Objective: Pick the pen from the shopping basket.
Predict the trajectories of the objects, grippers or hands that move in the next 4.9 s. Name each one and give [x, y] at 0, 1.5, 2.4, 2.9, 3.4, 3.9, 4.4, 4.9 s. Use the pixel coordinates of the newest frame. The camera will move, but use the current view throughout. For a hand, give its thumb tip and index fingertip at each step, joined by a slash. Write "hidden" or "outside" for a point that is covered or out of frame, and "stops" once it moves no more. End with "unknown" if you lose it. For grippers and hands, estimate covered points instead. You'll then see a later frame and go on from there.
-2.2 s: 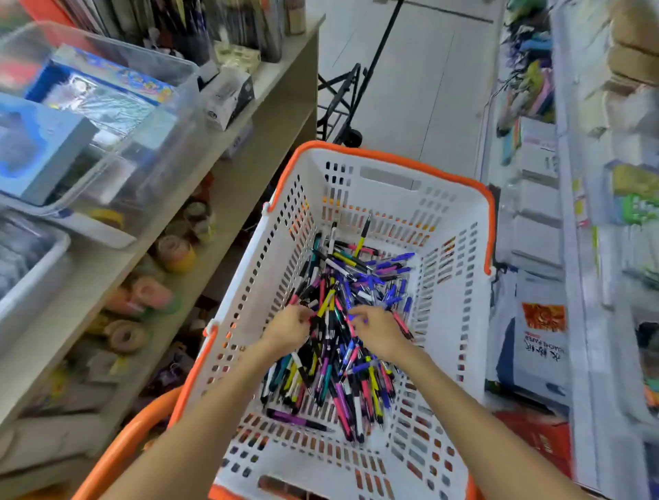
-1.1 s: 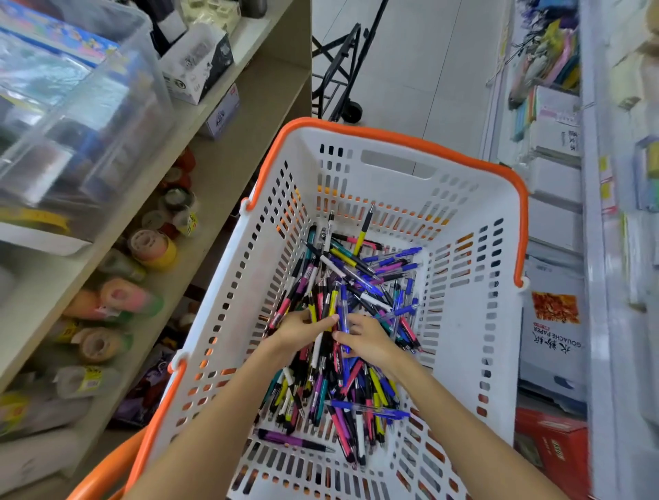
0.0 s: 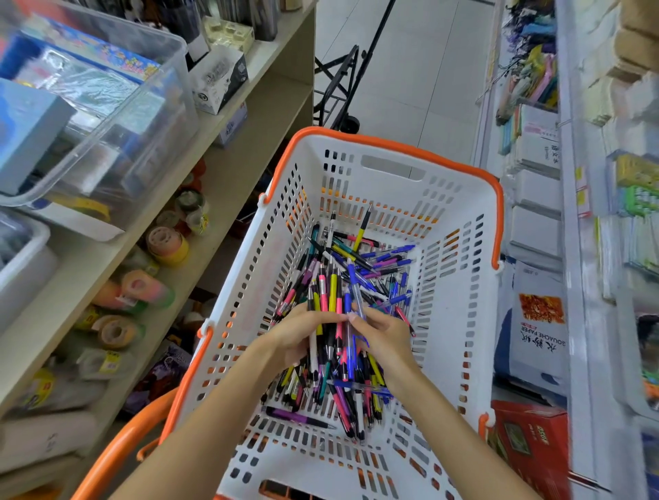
bunch of assorted pens: [329, 318] [321, 296] [333, 331] [341, 326] [348, 325] [329, 334] [327, 339] [320, 342]
teal and black pen: hidden hidden hidden hidden [351, 304] [334, 312] [335, 316] [323, 328]
left hand: [351, 319]/[335, 313] [346, 289]/[345, 295] [362, 336]/[370, 339] [373, 328]/[378, 323] [377, 321]/[350, 307] [359, 341]/[366, 348] [365, 359]/[348, 330] [346, 367]/[342, 353]
right hand: [352, 316]/[355, 303] [348, 296]/[350, 274] [366, 322]/[389, 349] [363, 272]/[379, 266] [357, 281]/[358, 267] [338, 299]/[339, 291] [348, 295]/[350, 296] [393, 242]/[400, 259]

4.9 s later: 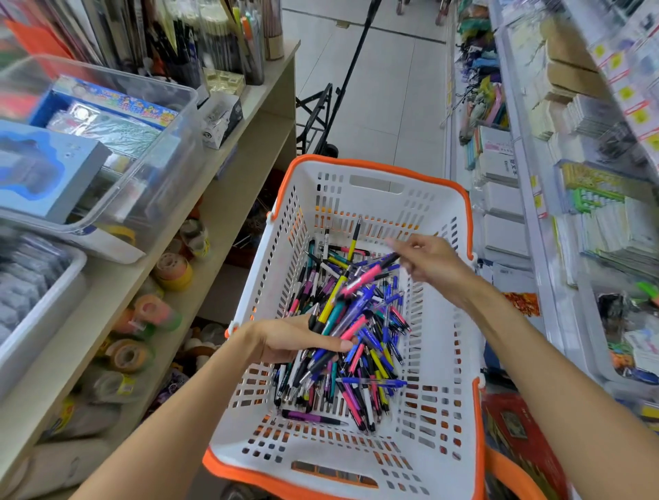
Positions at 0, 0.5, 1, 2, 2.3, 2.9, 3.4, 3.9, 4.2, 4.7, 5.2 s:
bunch of assorted pens: [332, 332] [319, 304] [327, 335] [337, 342] [321, 341] [315, 314] [307, 297] [308, 310] [307, 313] [335, 334] [341, 352]
teal and black pen: [333, 320] hidden hidden [343, 322] [360, 266] [338, 321] [330, 315] [322, 308] [319, 311] hidden hidden
white and black pen: hidden hidden hidden hidden hidden [314, 344] [337, 332] [380, 350] [347, 335] [357, 337] [360, 345]
left hand: [357, 346]/[350, 343] [337, 287]/[346, 291] [358, 341]/[361, 346] [365, 351]/[370, 349] [346, 317]/[355, 333] [337, 292]/[342, 301] [331, 278]/[336, 280] [331, 293]/[339, 296] [326, 287]/[335, 303] [349, 308]/[367, 331] [368, 351]/[369, 360]
right hand: [385, 241]/[392, 255] [341, 312]/[347, 306] [355, 280]/[354, 271] [351, 287]/[349, 292] [393, 263]/[393, 264] [341, 327]/[340, 306] [346, 346]/[341, 353] [384, 333]/[383, 336] [344, 310]/[348, 324] [351, 318]/[361, 302] [359, 315]/[364, 308]

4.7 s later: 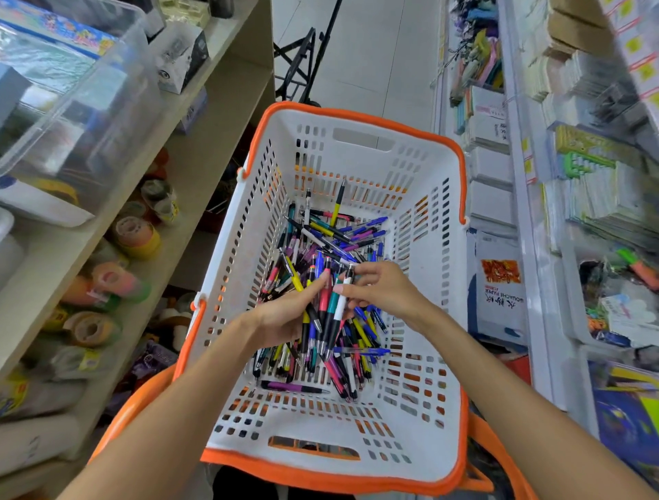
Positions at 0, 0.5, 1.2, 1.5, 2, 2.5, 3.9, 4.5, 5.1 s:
bunch of assorted pens: [317, 304] [323, 322] [329, 321] [333, 317] [331, 327] [324, 317] [288, 307] [278, 292] [303, 298]
blue clear-barrel pen: hidden hidden hidden hidden hidden hidden [357, 293] [359, 314] [367, 247]
blue clear-barrel pen: hidden hidden hidden hidden hidden hidden [342, 295] [331, 298] [341, 277]
white and black pen: [341, 307] [343, 315] [347, 329] [359, 321] [353, 330] [336, 312] hidden hidden [316, 281]
left hand: [332, 276]/[352, 300] [352, 322]/[353, 331] [360, 321]/[359, 327] [347, 321]/[354, 322] [349, 340]/[362, 331] [361, 324]/[353, 333] [314, 305]/[308, 312] [305, 298]/[307, 291] [342, 291]/[334, 303]
right hand: [335, 287]/[346, 270] [342, 284]/[349, 276] [327, 287]/[326, 268] [343, 291]/[348, 267] [337, 305]/[340, 275] [320, 250]/[307, 253] [339, 308]/[351, 303] [333, 303]/[322, 320] [330, 256]/[352, 261]

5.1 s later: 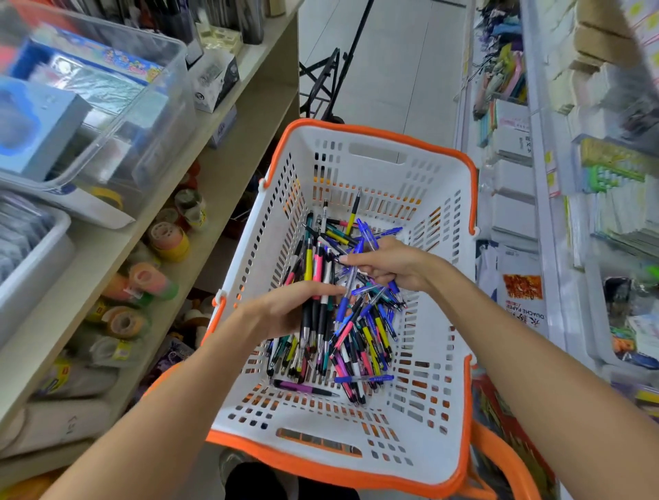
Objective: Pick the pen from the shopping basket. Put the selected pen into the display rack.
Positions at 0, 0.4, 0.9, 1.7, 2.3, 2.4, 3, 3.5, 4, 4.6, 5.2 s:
bunch of assorted pens: [314, 299] [313, 294] [303, 295] [288, 313] outside outside hidden hidden hidden hidden hidden
blue clear-barrel pen: [376, 253] [376, 264] [364, 271] [310, 300] outside outside hidden hidden hidden hidden hidden
blue clear-barrel pen: [350, 280] [333, 288] [319, 285] [300, 300] outside outside hidden hidden hidden hidden hidden
pink and black pen: hidden hidden hidden [283, 287] outside outside hidden hidden hidden hidden hidden
white and black pen: [326, 283] [325, 278] [308, 278] [297, 293] hidden hidden hidden hidden hidden hidden hidden
left hand: [350, 293]/[344, 305] [343, 290]/[345, 300] [328, 295]/[332, 291] [320, 308]/[323, 317] outside outside unknown
right hand: [340, 261]/[361, 266] [357, 249]/[350, 254] [355, 251]/[337, 258] [308, 270]/[304, 265] outside outside unknown

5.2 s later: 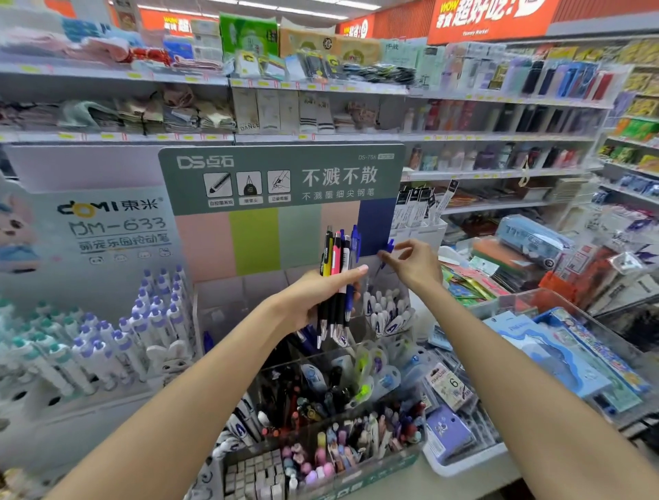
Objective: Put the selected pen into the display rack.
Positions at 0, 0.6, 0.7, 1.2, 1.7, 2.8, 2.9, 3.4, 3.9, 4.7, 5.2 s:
bunch of assorted pens: [338, 282] [363, 283] [352, 281] [333, 288] [334, 295] [336, 290] [329, 284] [326, 280] [326, 283] [289, 279] [290, 281]
blue clear-barrel pen: [352, 270] [386, 265] [396, 250] [392, 253] [391, 258] stops
blue clear-barrel pen: hidden hidden hidden hidden hidden [413, 227] [420, 231] [390, 257] hidden hidden hidden
teal and black pen: hidden hidden [368, 288] [346, 291] [348, 295] [349, 293] [343, 282] [340, 281] [341, 285] [341, 271] [326, 271]
pink and black pen: [336, 262] [359, 262] [350, 259] [330, 265] [331, 270] [337, 268] [327, 261] [325, 257] [326, 261] [292, 255] [291, 259]
white and black pen: [345, 266] [370, 267] [360, 262] [341, 270] [343, 274] [347, 274] [337, 267] [334, 264] [335, 266] [300, 257] [299, 261]
left hand: [370, 269]/[361, 290] [394, 266]/[393, 281] [385, 268]/[390, 278] [362, 285]/[369, 279] [361, 286]/[368, 290] [366, 284]/[365, 290] [357, 274]/[356, 282] [354, 271]/[357, 280] [355, 272]/[359, 279] [317, 270]/[315, 272] [317, 269]/[315, 279]
right hand: [379, 247]/[395, 250] [385, 240]/[380, 249] [403, 224]/[396, 231] [390, 237]/[396, 240] [383, 252]/[396, 246] [456, 212]/[443, 214] [452, 216]/[440, 219] [382, 236]/[392, 233] [348, 242]/[353, 255] [330, 252]/[343, 244] [320, 254]/[331, 250]

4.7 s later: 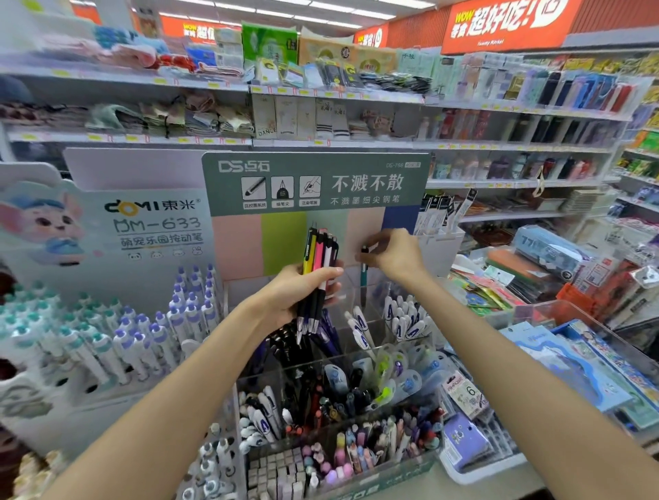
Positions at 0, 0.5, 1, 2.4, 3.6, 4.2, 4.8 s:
bunch of assorted pens: [315, 280] [316, 282] [333, 281] [322, 279] [314, 277] [340, 279] [320, 277]
teal and black pen: [364, 274] [349, 274] hidden [349, 269] stops
pink and black pen: [325, 283] [326, 284] [348, 279] [356, 270] stops
pink and black pen: [318, 258] [316, 261] [334, 263] [322, 262] [362, 271] stops
white and black pen: [326, 260] [325, 263] [342, 264] [329, 266] [321, 263] [356, 272] [381, 260]
left hand: [342, 272]/[340, 275] [342, 271]/[339, 281] [359, 267]/[364, 275] [346, 264]/[354, 274] [337, 253]/[336, 271] [363, 259]/[369, 269] [338, 251]/[353, 259]
right hand: [353, 256]/[365, 249] [342, 257]/[353, 254] [353, 247]/[350, 258] [360, 246]/[364, 248] [366, 255]/[368, 248] [361, 240]/[361, 249] [393, 235]/[393, 233]

